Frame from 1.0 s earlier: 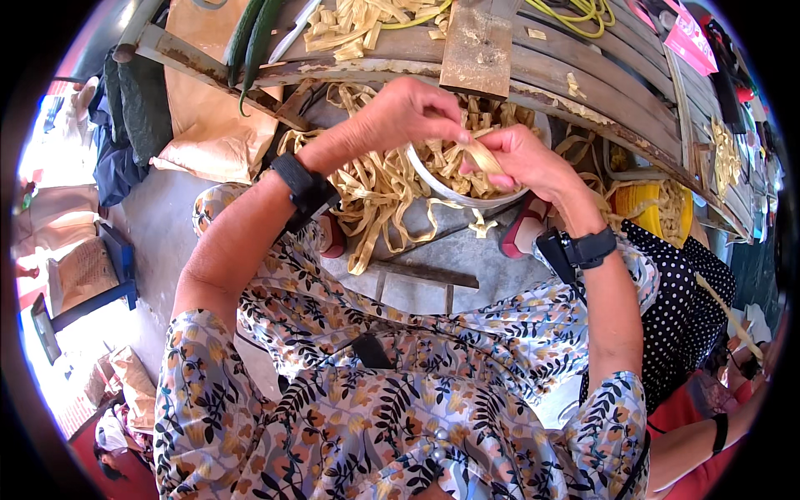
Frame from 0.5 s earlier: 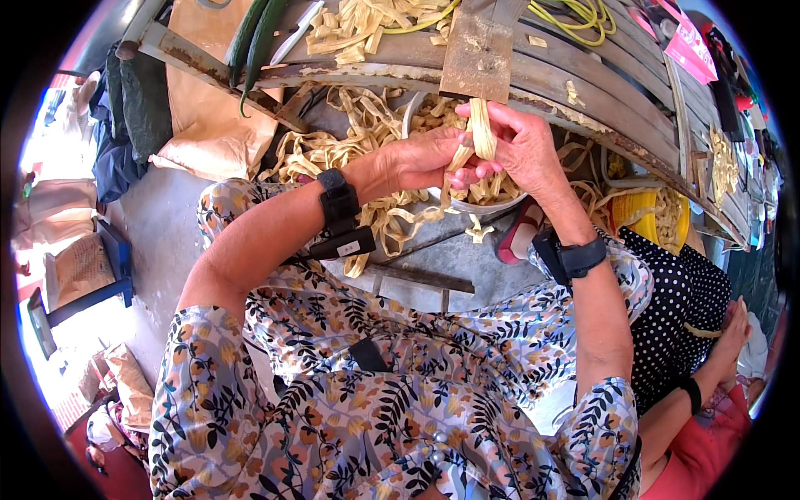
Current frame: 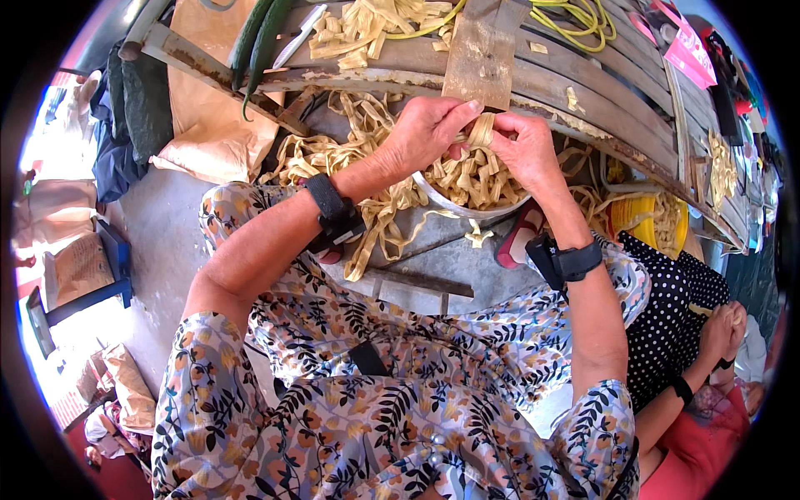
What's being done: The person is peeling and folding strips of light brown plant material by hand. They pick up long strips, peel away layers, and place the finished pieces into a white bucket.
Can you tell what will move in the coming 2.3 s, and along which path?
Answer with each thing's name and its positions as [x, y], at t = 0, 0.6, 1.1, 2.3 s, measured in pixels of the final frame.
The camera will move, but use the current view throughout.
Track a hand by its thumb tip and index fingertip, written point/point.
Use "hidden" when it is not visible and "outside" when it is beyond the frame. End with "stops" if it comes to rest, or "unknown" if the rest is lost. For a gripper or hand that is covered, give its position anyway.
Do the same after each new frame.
light brown plant strip: [481, 130] [511, 108] [510, 105] [491, 105]
left hand: [477, 117]/[473, 128] [482, 115]/[485, 135] [468, 122]/[461, 142] [494, 129]/[495, 133]
right hand: [479, 138]/[479, 134] [534, 97]/[527, 91] [492, 118]/[487, 114] [497, 102]/[488, 104]

